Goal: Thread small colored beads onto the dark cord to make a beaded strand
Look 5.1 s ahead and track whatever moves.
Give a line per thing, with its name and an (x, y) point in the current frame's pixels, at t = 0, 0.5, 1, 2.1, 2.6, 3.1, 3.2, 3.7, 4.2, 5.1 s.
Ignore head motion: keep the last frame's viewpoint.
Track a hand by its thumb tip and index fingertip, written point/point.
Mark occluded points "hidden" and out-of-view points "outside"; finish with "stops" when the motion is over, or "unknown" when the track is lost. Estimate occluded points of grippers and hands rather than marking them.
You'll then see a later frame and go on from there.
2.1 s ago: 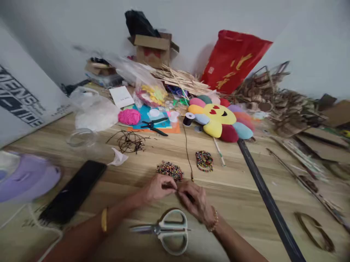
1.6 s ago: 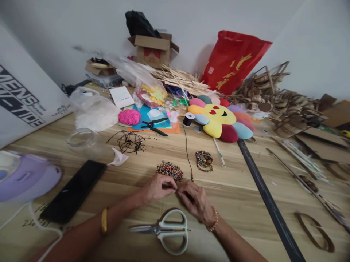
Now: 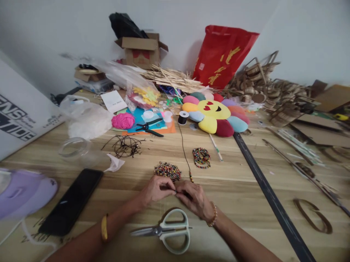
left hand: (174, 193)/(174, 193) (175, 190)/(174, 193) (174, 184)/(173, 187) (173, 187)/(170, 190) (174, 188)/(171, 190) (172, 185)/(168, 186) (173, 186)/(169, 186) (174, 191)/(171, 190) (174, 189)/(169, 193) (111, 166)/(111, 168)
right hand: (177, 196)/(176, 195) (178, 193)/(175, 193) (176, 186)/(176, 189) (176, 188)/(175, 190) (177, 190)/(177, 192) stops

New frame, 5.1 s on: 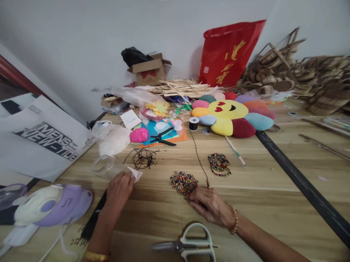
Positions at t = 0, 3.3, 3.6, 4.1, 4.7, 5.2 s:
crumpled white tissue: (135, 174) (185, 177) (168, 177) (140, 178) (136, 177) (135, 178)
left hand: (131, 177)/(131, 179) (183, 188)/(175, 167) (166, 183)/(163, 173) (138, 180)/(138, 171) (133, 182)/(134, 184) (179, 187)/(183, 191)

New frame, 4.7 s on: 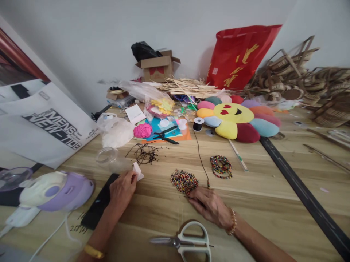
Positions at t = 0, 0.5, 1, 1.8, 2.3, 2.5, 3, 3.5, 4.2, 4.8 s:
left hand: (134, 176)/(135, 178) (180, 185)/(184, 189) (191, 194)/(192, 198) (193, 200)/(188, 205) (192, 197)/(188, 201) (192, 198)/(189, 203) (192, 199)/(189, 202) (190, 200)/(188, 204) (188, 199)/(187, 202) (176, 190)/(177, 191)

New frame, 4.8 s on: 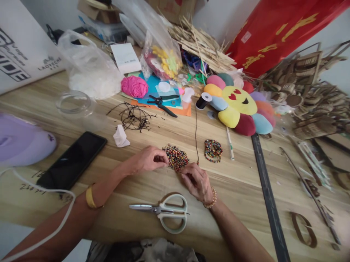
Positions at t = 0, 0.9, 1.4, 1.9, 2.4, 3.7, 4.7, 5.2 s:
left hand: (166, 165)/(166, 166) (167, 164)/(167, 165) (164, 163)/(165, 164) (171, 171)/(171, 172) (176, 180)/(177, 181) (176, 179)/(175, 175) stops
right hand: (184, 175)/(181, 176) (186, 173)/(184, 174) (194, 164)/(195, 166) (189, 168)/(190, 170) (186, 170)/(187, 172) (182, 178)/(181, 181) stops

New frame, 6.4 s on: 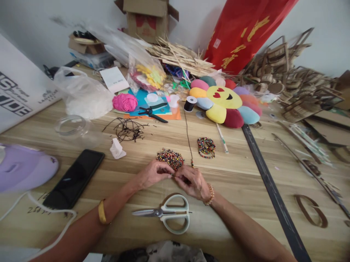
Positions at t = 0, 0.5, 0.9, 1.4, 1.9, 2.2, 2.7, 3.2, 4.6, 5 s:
left hand: (172, 178)/(174, 177) (173, 179)/(171, 176) (172, 180)/(171, 176) (172, 179)/(171, 177) (173, 180)/(171, 177) (173, 180)/(170, 177) (174, 179)/(171, 180) (174, 179)/(171, 179) (168, 170)/(169, 172) (167, 168)/(168, 171)
right hand: (177, 178)/(177, 181) (177, 178)/(176, 181) (176, 179)/(176, 181) (177, 180)/(175, 181) (176, 180)/(175, 181) (176, 180)/(174, 180) (175, 181)/(174, 180) (174, 184)/(177, 182) (179, 172)/(178, 173) (179, 172)/(177, 173)

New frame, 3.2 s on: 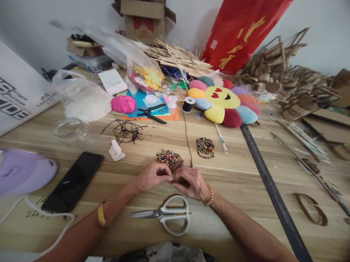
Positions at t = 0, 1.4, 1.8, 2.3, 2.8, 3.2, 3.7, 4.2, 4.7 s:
left hand: (173, 180)/(170, 180) (167, 171)/(169, 173) (166, 169)/(168, 172) (166, 169)/(168, 171) (168, 171)/(172, 171) (168, 173)/(171, 173) (169, 175)/(170, 175) stops
right hand: (173, 185)/(177, 183) (178, 173)/(177, 174) (178, 173)/(176, 174) (178, 173)/(175, 175) (178, 174)/(174, 173) (177, 175)/(174, 176) stops

